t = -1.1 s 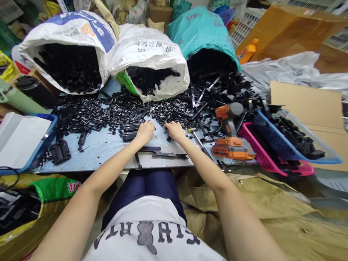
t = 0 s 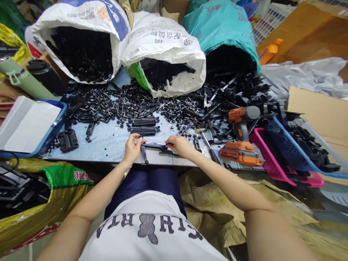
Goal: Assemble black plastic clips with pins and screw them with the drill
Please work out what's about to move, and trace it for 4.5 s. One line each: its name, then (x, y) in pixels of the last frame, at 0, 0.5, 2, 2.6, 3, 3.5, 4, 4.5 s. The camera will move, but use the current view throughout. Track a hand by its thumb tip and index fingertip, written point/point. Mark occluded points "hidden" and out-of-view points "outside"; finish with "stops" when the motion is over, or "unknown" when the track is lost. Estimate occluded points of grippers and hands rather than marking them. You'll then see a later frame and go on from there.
black plastic clip: (154, 145) (155, 146) (163, 151) (157, 184) (149, 157) (153, 154) (163, 174) (146, 134)
left hand: (140, 138)/(139, 135) (143, 140)/(142, 137) (167, 158)/(164, 148) (152, 164)/(149, 172) (145, 143)/(139, 147) (151, 148)/(144, 152) (158, 183)/(162, 162) (145, 136)/(147, 130)
right hand: (168, 146)/(166, 145) (167, 146)/(165, 144) (172, 158)/(170, 150) (175, 171)/(166, 174) (151, 164)/(155, 150) (163, 161)/(171, 155) (146, 149)/(144, 139) (164, 80)/(166, 80)

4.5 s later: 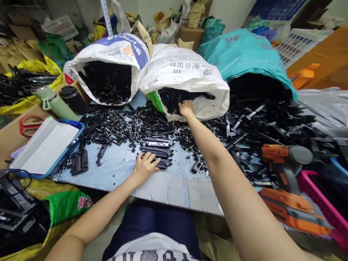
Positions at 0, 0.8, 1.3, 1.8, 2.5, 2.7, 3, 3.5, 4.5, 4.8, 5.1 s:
black plastic clip: (159, 164) (151, 166) stops
black plastic clip: hidden (174, 168) (161, 193) (171, 190) (179, 198) (178, 201) (173, 209) (168, 190) (173, 198) stops
short black plastic link: hidden hidden hidden (114, 128) (166, 185) hidden hidden hidden hidden hidden (157, 198)
long black plastic strip: hidden hidden hidden hidden hidden hidden (204, 170) (194, 160) (184, 200) (189, 198) (199, 199)
left hand: (157, 166)/(160, 158) (117, 125)/(115, 121) (107, 126)/(106, 122) (119, 135)/(117, 128) (167, 188)/(171, 175) (167, 187)/(171, 174) (159, 186)/(161, 172) (162, 187)/(165, 178) (182, 206)/(179, 186) (194, 159)/(192, 157) (178, 167)/(180, 163)
right hand: (180, 104)/(182, 104) (174, 163)/(171, 162) (167, 193)/(162, 180) (172, 185)/(169, 171) (173, 191)/(171, 172) (172, 192)/(171, 171) (173, 179)/(170, 165) (198, 165)/(199, 160) (186, 202)/(189, 196) (195, 185)/(195, 183) (205, 158)/(202, 156)

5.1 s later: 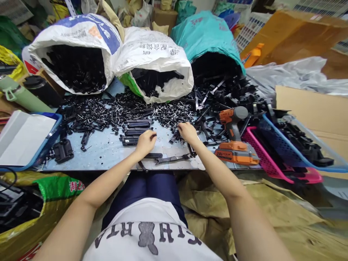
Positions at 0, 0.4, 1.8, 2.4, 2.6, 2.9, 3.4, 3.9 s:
black plastic clip: (152, 155) (152, 155) (154, 158) (148, 163) (149, 160) (146, 161) (154, 187) (138, 143)
long black plastic strip: (174, 159) (174, 159) (164, 159) hidden hidden hidden hidden hidden
left hand: (156, 138)/(158, 135) (135, 151)/(134, 149) (156, 167)/(156, 154) (149, 155)/(143, 159) (148, 152)/(141, 157) (146, 155)/(140, 160) (150, 195)/(155, 172) (139, 149)/(139, 139)
right hand: (178, 129)/(177, 128) (172, 130)/(171, 127) (165, 163)/(163, 155) (158, 171)/(167, 164) (151, 167)/(157, 155) (155, 170)/(162, 160) (147, 160)/(138, 153) (142, 112)/(140, 108)

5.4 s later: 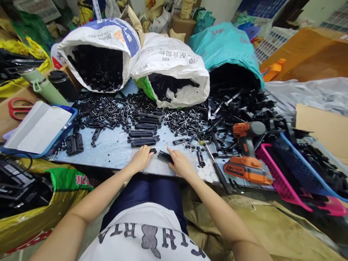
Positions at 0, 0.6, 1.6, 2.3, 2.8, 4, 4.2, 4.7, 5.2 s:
black plastic clip: (165, 157) (165, 155) (162, 152) (168, 158) (184, 171) (299, 153) (209, 151) (160, 157) (157, 148)
short black plastic link: (152, 151) (153, 154) hidden (159, 164) (167, 176) hidden hidden hidden hidden
short black plastic link: (96, 135) (96, 135) (96, 135) (96, 135) (96, 135) hidden hidden (148, 152) hidden
left hand: (152, 153)/(153, 150) (156, 155)/(157, 147) (157, 152)/(160, 142) (162, 164)/(158, 169) (163, 180)/(158, 181) (101, 134)/(96, 131) (98, 132)/(95, 129) (151, 154)/(153, 146) (151, 154)/(154, 144)
right hand: (170, 161)/(167, 153) (161, 158)/(159, 147) (162, 158)/(162, 143) (163, 165)/(161, 152) (183, 178)/(184, 171) (256, 148)/(276, 137) (201, 151)/(207, 139) (157, 145)/(151, 140) (158, 148)/(153, 138)

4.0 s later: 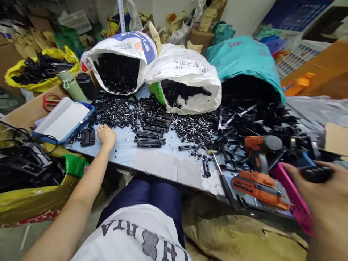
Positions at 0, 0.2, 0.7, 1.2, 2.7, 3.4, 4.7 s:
black plastic clip: (316, 174) (214, 160) (163, 159) (162, 149) (156, 158) stops
short black plastic link: hidden hidden (152, 152) hidden hidden hidden (146, 165)
long black plastic strip: hidden hidden hidden hidden (230, 117) (168, 172) (175, 169)
left hand: (112, 130)/(109, 127) (109, 128)/(108, 125) (155, 154)/(158, 147) (155, 154)/(159, 145) (153, 160)/(157, 154) (167, 166)/(167, 154) (126, 129)/(124, 128)
right hand: (265, 163)/(292, 154) (205, 158)/(213, 147) (161, 146)/(156, 141) (162, 149)/(158, 139) (217, 122)/(221, 120) (172, 176)/(176, 173) (179, 149)/(180, 146)

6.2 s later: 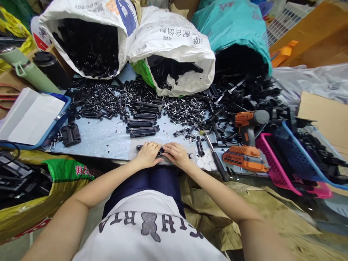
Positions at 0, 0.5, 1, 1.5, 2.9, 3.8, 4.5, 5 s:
black plastic clip: (142, 130) (142, 130) (142, 130) (149, 143) hidden hidden hidden hidden
black plastic clip: (142, 134) (142, 134) (142, 134) (151, 150) hidden hidden hidden hidden
black plastic clip: (158, 151) (161, 180) (155, 164) (149, 155) (145, 157) (145, 157) (145, 157) hidden
orange cordless drill: (248, 135) (248, 135) (248, 135) (248, 135) (249, 138) (196, 117) (150, 100) (144, 109)
left hand: (163, 160)/(163, 147) (158, 167)/(153, 166) (147, 173)/(153, 148) (150, 159)/(148, 141) (165, 129)/(155, 118) (167, 134)/(157, 119) (166, 135)/(157, 121) (161, 147)/(152, 131)
right hand: (164, 154)/(162, 148) (174, 175)/(177, 172) (151, 141)/(148, 132) (139, 120)/(142, 110) (230, 127)/(238, 132) unknown

